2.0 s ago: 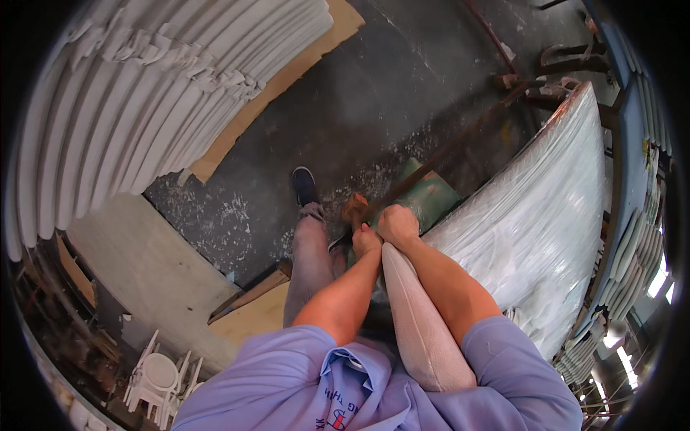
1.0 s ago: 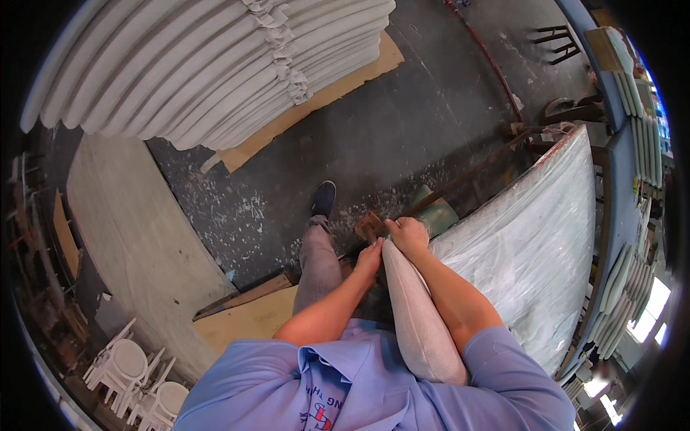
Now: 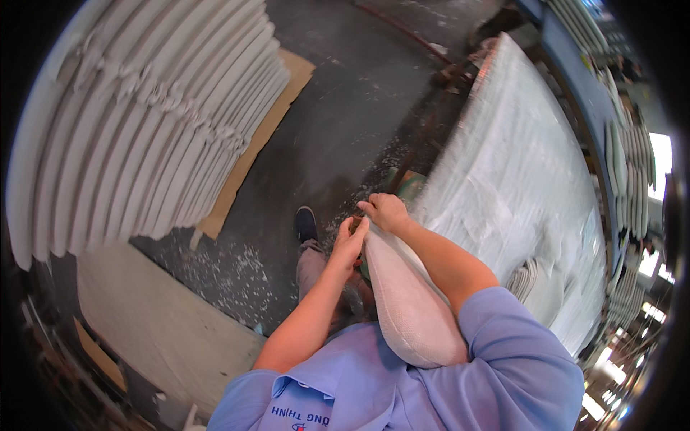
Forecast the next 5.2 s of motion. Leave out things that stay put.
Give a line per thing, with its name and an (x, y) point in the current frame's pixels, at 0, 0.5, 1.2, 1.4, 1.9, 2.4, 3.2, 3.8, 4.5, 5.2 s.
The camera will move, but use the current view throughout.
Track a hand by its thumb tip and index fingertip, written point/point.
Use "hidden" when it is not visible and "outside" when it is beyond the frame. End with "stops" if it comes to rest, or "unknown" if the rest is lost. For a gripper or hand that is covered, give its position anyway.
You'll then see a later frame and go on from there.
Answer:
light grey covered seat cushion: (408, 302) (433, 317) (428, 276) (418, 283) (400, 262) (381, 250) (316, 255) (381, 236) (328, 241) (352, 272)
left hand: (366, 221)/(353, 223) (371, 247)/(368, 238) (442, 171)/(434, 176) (446, 200)/(428, 193) (422, 294)/(426, 293) (404, 312)/(405, 305) (387, 307)/(386, 300) (385, 299)/(390, 283) (393, 306)/(395, 299) (419, 254)/(418, 252)
right hand: (361, 204)/(374, 208) (492, 306)/(480, 309) (446, 336)/(435, 326) (420, 341)/(420, 334) (390, 301)/(383, 296) (374, 303)/(376, 290) (352, 267)/(346, 262) (372, 290)/(366, 278) (364, 267)/(352, 263) (431, 292)/(435, 293)

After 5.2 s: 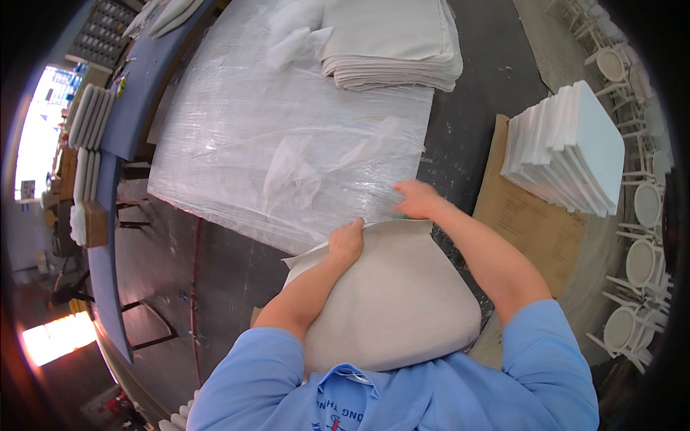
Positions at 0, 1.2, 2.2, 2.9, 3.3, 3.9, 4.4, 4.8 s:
light grey covered seat cushion: (383, 296) (377, 303) (371, 303) (368, 293) (355, 293) (340, 216) (350, 200) (339, 193)
left hand: (358, 228)/(358, 228) (331, 242)/(325, 247) (303, 256)/(301, 254) (297, 271)/(281, 262) (250, 302)/(267, 306) (338, 207)/(293, 152) (345, 309)/(308, 267) (321, 288)/(289, 258)
right hand: (394, 204)/(398, 189) (395, 218)/(394, 215) (388, 215)/(393, 216) (395, 226)/(396, 212) (422, 253)/(418, 245) (344, 279)/(345, 269) (374, 70)/(365, 72) (368, 44)/(359, 61)

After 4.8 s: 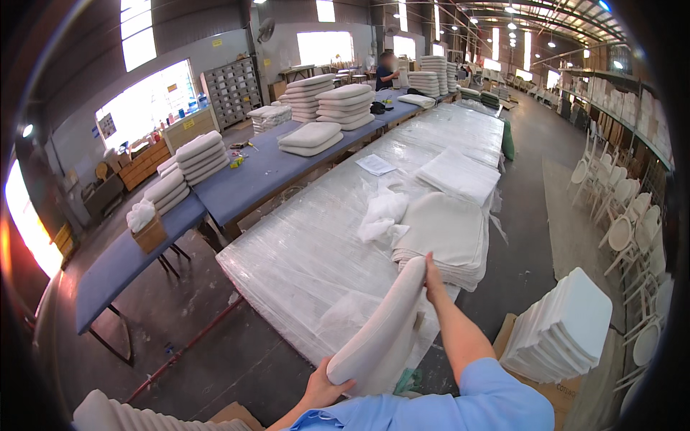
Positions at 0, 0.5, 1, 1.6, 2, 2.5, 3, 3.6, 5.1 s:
light grey covered seat cushion: (386, 332) (374, 387) (367, 408) (374, 415) (365, 420) (365, 412) (362, 413) (360, 413) (367, 399)
left hand: (354, 381)/(338, 358) (300, 407)/(304, 374) (323, 386)/(323, 378) (368, 367)/(367, 360) (371, 361)/(369, 366) (372, 354)/(367, 359) (363, 362)/(355, 362) (337, 350)/(331, 356) (295, 392)/(296, 387)
right hand: (430, 252)/(420, 261) (476, 381)/(466, 384) (411, 367)/(413, 362) (398, 362)/(400, 360) (386, 360)/(388, 367) (388, 349)/(390, 356) (383, 354)/(385, 361) (400, 358)/(402, 361) (429, 400)/(436, 398)

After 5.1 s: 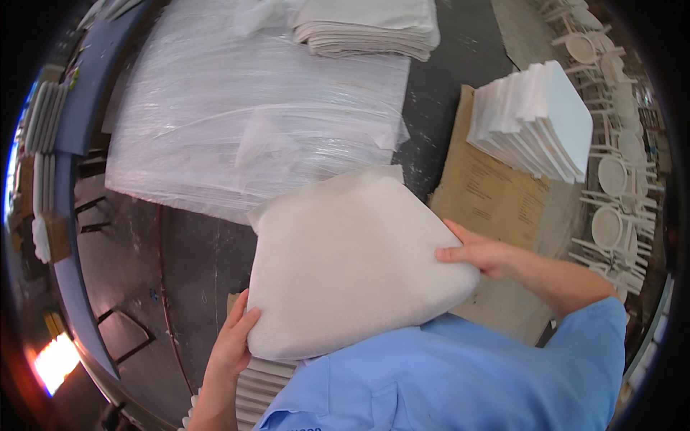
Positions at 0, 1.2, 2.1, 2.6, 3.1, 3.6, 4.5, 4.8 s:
light grey covered seat cushion: (350, 267) (352, 260) (342, 258) (335, 258) (346, 250) (358, 245) (327, 196) (336, 171)
left hand: (261, 307)/(258, 288) (266, 224)/(271, 231) (237, 300)/(253, 293) (270, 301)/(269, 290) (279, 276)/(281, 270) (272, 249)/(286, 241) (307, 159)/(227, 131) (322, 142)/(241, 111)
right hand: (433, 247)/(434, 227) (391, 171)/(397, 179) (422, 195)/(409, 202) (453, 187)/(437, 187) (427, 174)/(422, 183) (396, 164)/(406, 178) (305, 102)/(288, 107) (234, 12)/(224, 43)

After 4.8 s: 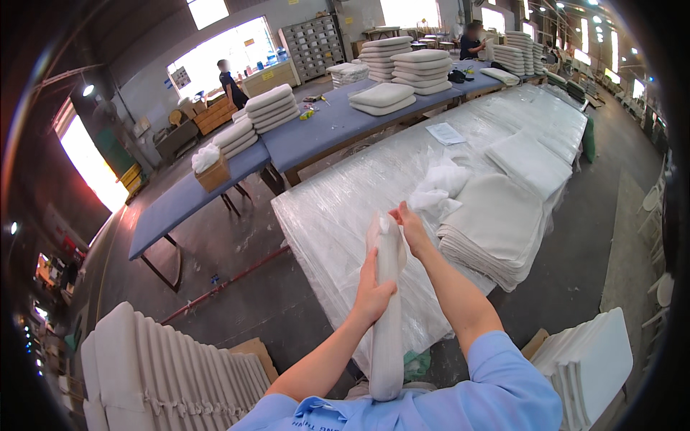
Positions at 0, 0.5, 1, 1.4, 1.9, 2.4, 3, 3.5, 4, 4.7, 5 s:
light grey covered seat cushion: (387, 304) (379, 301) (382, 306) (391, 305) (384, 298) (381, 299) (384, 300) (378, 299) (381, 306) (336, 332) (366, 334)
left hand: (390, 286)/(372, 249) (376, 235)/(375, 221) (376, 225)/(385, 232) (383, 221)/(395, 234) (368, 233)/(375, 227) (359, 217)/(365, 220) (358, 192)/(363, 190) (362, 194)/(367, 199) (406, 240)/(369, 212) (276, 287)/(262, 280) (310, 337)/(303, 334)
right hand: (401, 202)/(390, 212) (390, 213)/(386, 222) (381, 203)/(388, 221) (377, 200)/(390, 215) (391, 224)/(383, 223) (384, 218)/(377, 230) (383, 222)/(377, 233) (380, 215)/(378, 223) (374, 197)/(382, 217) (414, 321)/(404, 339) (427, 297)/(424, 301)

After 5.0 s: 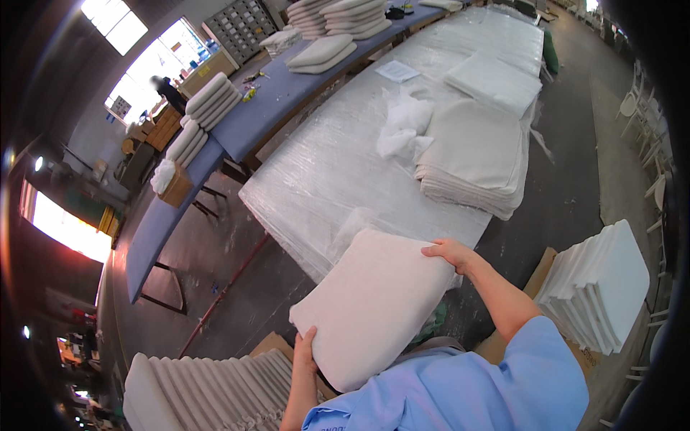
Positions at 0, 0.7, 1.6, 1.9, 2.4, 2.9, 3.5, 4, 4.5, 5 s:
light grey covered seat cushion: (372, 304) (359, 281) (359, 276) (357, 274) (358, 272) (357, 268) (358, 268) (353, 266) (359, 274) (332, 281)
left hand: (317, 323)/(310, 320) (344, 270)/(333, 247) (328, 174)/(349, 191) (317, 179)/(344, 199) (322, 176)/(350, 185) (323, 176)/(338, 184) (322, 159)/(327, 181) (314, 161)/(333, 178) (354, 181)/(359, 195) (284, 211)/(293, 206)
right hand: (424, 249)/(422, 252) (364, 280)/(367, 251) (337, 161)/(347, 183) (332, 165)/(348, 182) (348, 175)/(350, 182) (353, 195)/(357, 192) (345, 186)/(339, 199) (346, 175)/(345, 182) (344, 159)/(355, 179) (376, 223)/(386, 229)

